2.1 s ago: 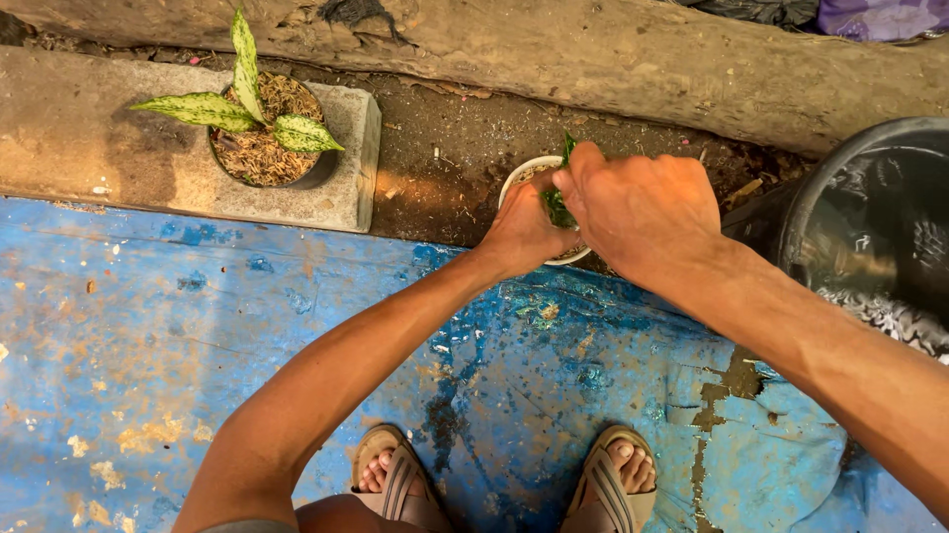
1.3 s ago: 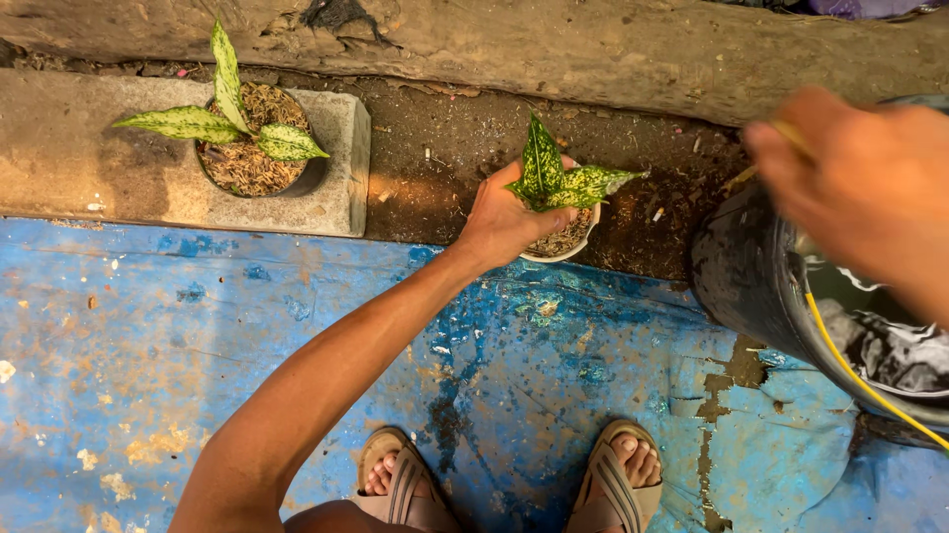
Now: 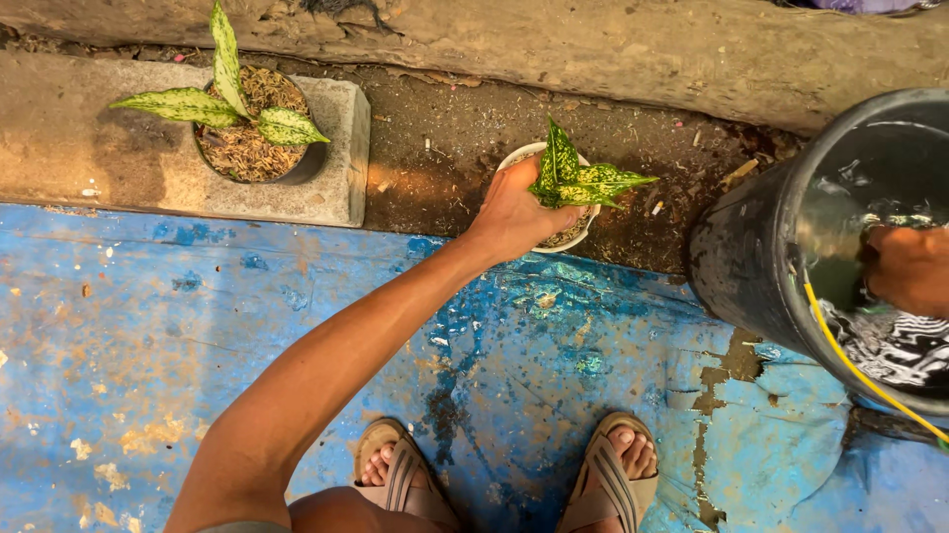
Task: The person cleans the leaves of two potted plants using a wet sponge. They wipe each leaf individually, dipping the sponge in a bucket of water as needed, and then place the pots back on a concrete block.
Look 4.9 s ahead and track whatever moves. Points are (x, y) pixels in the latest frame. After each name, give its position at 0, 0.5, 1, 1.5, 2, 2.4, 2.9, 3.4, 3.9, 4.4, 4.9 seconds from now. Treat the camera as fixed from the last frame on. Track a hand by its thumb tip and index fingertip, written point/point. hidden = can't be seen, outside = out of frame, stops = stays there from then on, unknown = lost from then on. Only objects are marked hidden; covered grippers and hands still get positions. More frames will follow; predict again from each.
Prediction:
yellow sponge: hidden (745, 135) (790, 162) (833, 187) (887, 238) (879, 242) (831, 223) (767, 196) (668, 156) (640, 129) (830, 270)
left hand: (583, 213)/(586, 178) (591, 218)/(587, 165) (587, 218)/(571, 167) (524, 246)/(501, 171) (516, 233)/(515, 213) (508, 238)/(475, 203) (585, 236)/(573, 179) (569, 224)/(573, 183) (585, 226)/(584, 158) (583, 224)/(561, 150) (514, 239)/(486, 205)
right hand: (868, 271)/(861, 254) (722, 157)/(723, 139) (573, 137)/(611, 139) (812, 188)/(821, 186) (852, 241)/(860, 238) (890, 236)/(898, 224) (691, 151)/(701, 145) (901, 238)/(899, 233) (659, 171)/(672, 155) (626, 143)/(660, 135) unknown

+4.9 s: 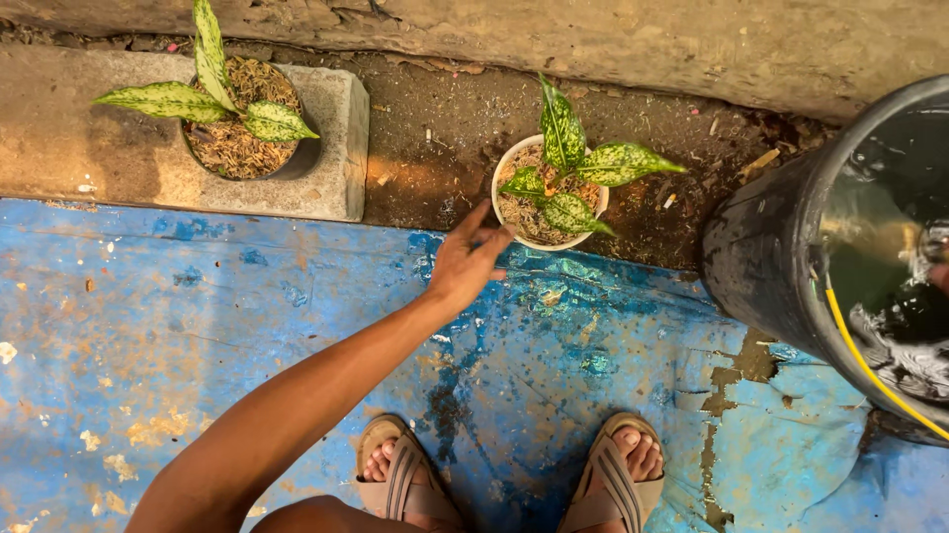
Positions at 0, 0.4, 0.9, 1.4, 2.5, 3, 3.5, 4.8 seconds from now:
white pot with dark green speckled plant: (550, 192) (547, 193) (494, 284) (304, 393) (202, 135) (241, 46) (247, 57) (247, 57)
black pot with pale green speckled plant: (246, 120) (246, 120) (246, 120) (246, 120) (479, 128) (547, 158) (539, 189) (567, 209)
yellow sponge: (825, 264) (907, 326) stops
left hand: (510, 231)/(482, 196) (509, 226)/(497, 200) (437, 321)/(444, 271) (256, 452)/(285, 442) (174, 196)/(199, 200) (221, 94)/(246, 102) (261, 154)/(279, 159) (522, 216)/(511, 177)

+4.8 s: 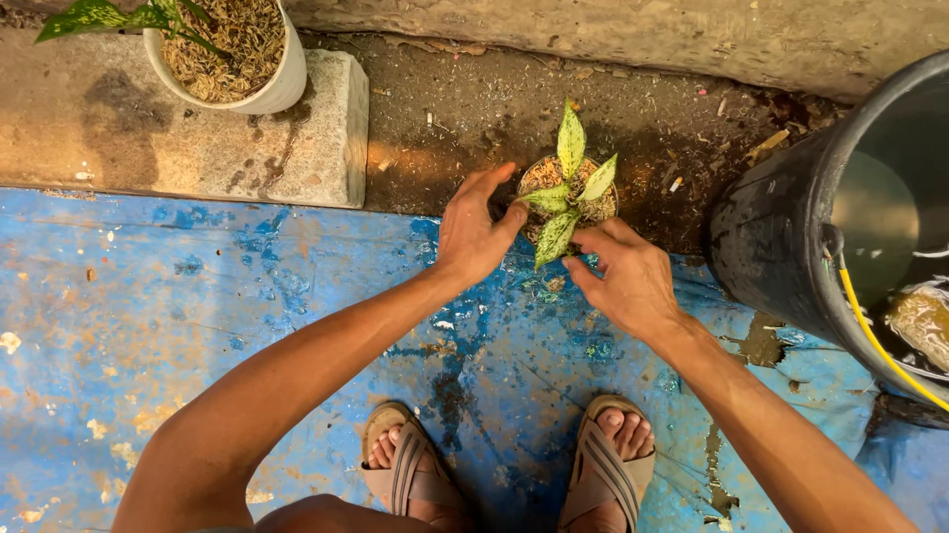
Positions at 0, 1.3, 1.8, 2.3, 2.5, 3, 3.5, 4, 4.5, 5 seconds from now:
black pot with pale green speckled plant: (568, 198) (563, 208) (537, 178) stops
yellow sponge: (921, 323) (921, 323) (921, 323) (921, 323) (921, 323) (930, 306) (798, 249) (604, 166) outside (887, 166)
left hand: (520, 206)/(508, 165) (511, 204)/(509, 186) (485, 138)/(498, 120) (479, 166)/(471, 144) (455, 241)/(461, 235) (503, 266)/(501, 258) (546, 211)/(553, 212) (540, 189)/(550, 196) (548, 191)/(558, 195) (546, 195)/(555, 195)
right hand: (570, 262)/(575, 240) (663, 195)/(654, 169) (594, 230)/(604, 199) (614, 297)/(610, 277) (777, 339)/(780, 326) (897, 308)/(882, 260) unknown

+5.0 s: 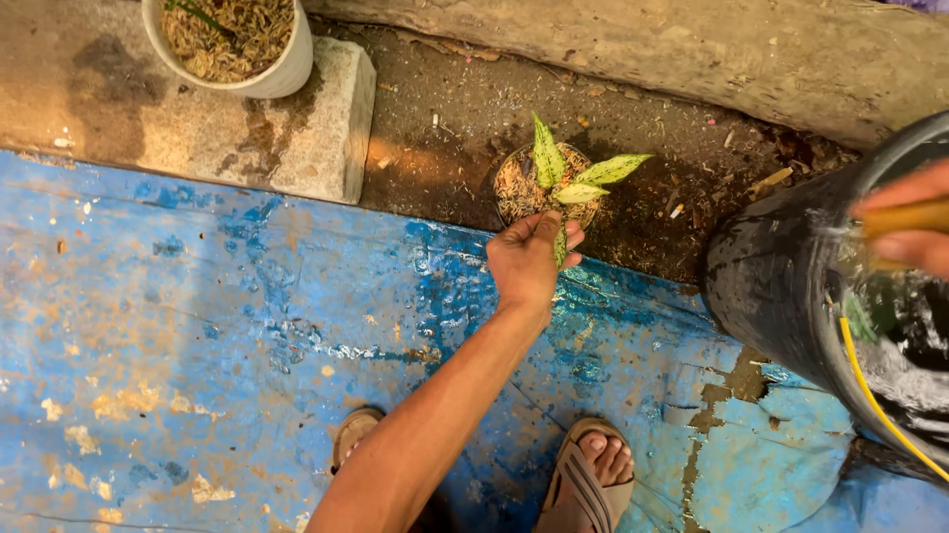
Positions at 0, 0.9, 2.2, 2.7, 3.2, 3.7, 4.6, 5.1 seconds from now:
yellow sponge: (904, 230) (571, 207) (842, 208) outside (586, 225) (550, 224) stops
left hand: (553, 211)/(562, 212) (548, 227)/(554, 217) (534, 244)/(531, 218) (547, 226)/(542, 212) (548, 231)/(552, 207) (543, 241)/(550, 218) (487, 212)/(548, 212) (482, 210)/(550, 212)
right hand: (786, 244)/(776, 219) (583, 226)/(553, 189) (826, 249)/(827, 212) (901, 305)/(878, 271) (587, 234)/(583, 201) (574, 255)/(559, 226) (571, 265)/(550, 228) (573, 275)/(552, 237)

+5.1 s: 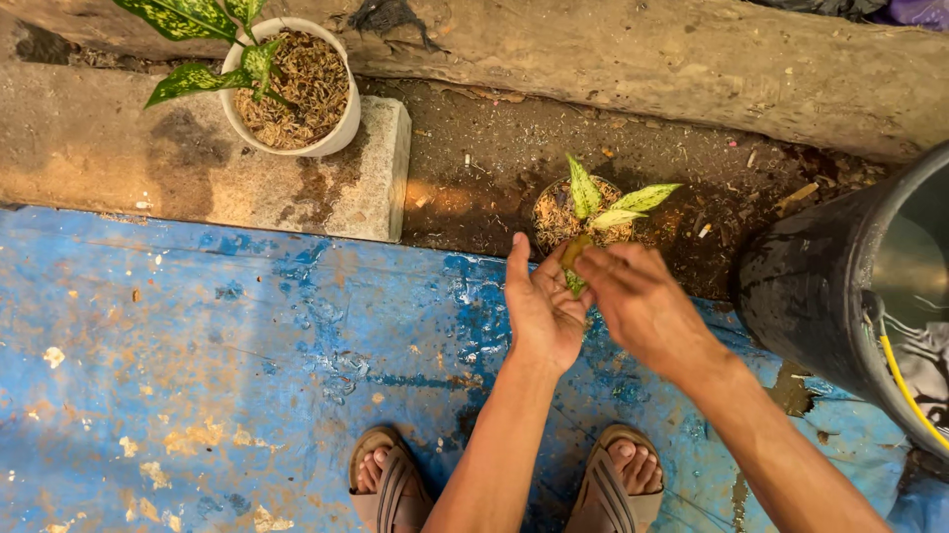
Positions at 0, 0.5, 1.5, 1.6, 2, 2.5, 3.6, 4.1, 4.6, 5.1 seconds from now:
yellow sponge: (575, 253) (575, 304) (665, 276) (666, 273) (624, 253) (582, 250) (574, 251) (644, 294) stops
left hand: (513, 241)/(578, 239) (528, 237)/(584, 237) (610, 278)/(593, 239) (592, 270)/(589, 236) (571, 256)/(568, 230) (574, 259)/(581, 238) (542, 234)/(575, 239) (577, 254)/(573, 228) (548, 251)/(531, 228) (504, 216)/(532, 195)
right hand: (604, 298)/(581, 263) (614, 334)/(588, 300) (689, 284)/(679, 257) (688, 280)/(679, 255) (632, 266)/(636, 232) (605, 278)/(592, 251) (598, 293)/(580, 265) (666, 308)/(650, 289) (667, 254)/(670, 222) (647, 277)/(647, 239)

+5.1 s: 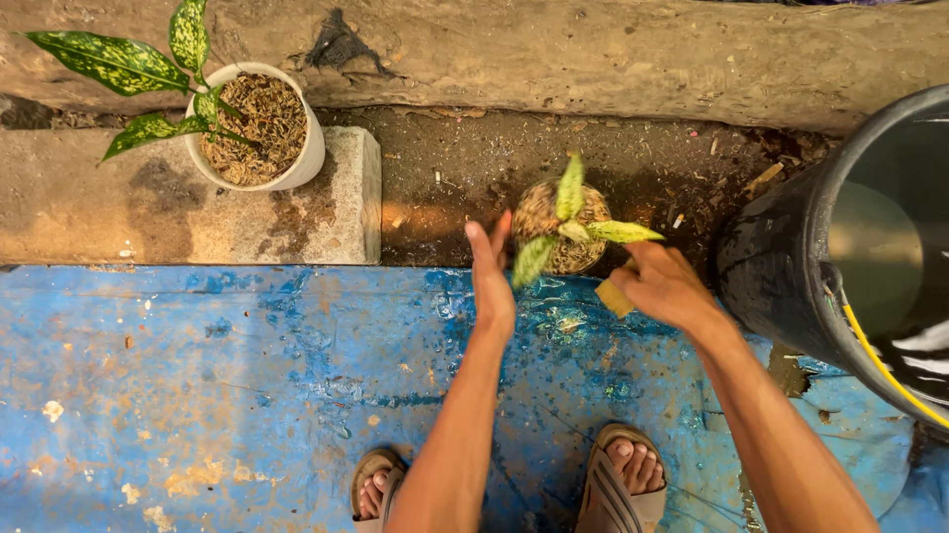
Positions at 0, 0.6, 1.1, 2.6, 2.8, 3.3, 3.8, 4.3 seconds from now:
yellow sponge: (615, 296) (592, 336) (649, 279) (537, 261) (535, 275) (621, 287) (636, 268) (560, 236)
left hand: (471, 231)/(501, 209) (444, 221)/(477, 205) (578, 261)/(581, 256) (498, 247)/(550, 244) (494, 239)/(554, 241) (560, 278)/(527, 246) (548, 266)/(550, 232) (551, 250)/(559, 233)
right hand: (619, 277)/(617, 241) (599, 322)/(589, 286) (672, 280)/(661, 265) (569, 283)/(548, 271) (571, 298)/(548, 289) (649, 297)/(631, 285) (647, 273)/(638, 253) (578, 256)/(565, 228)

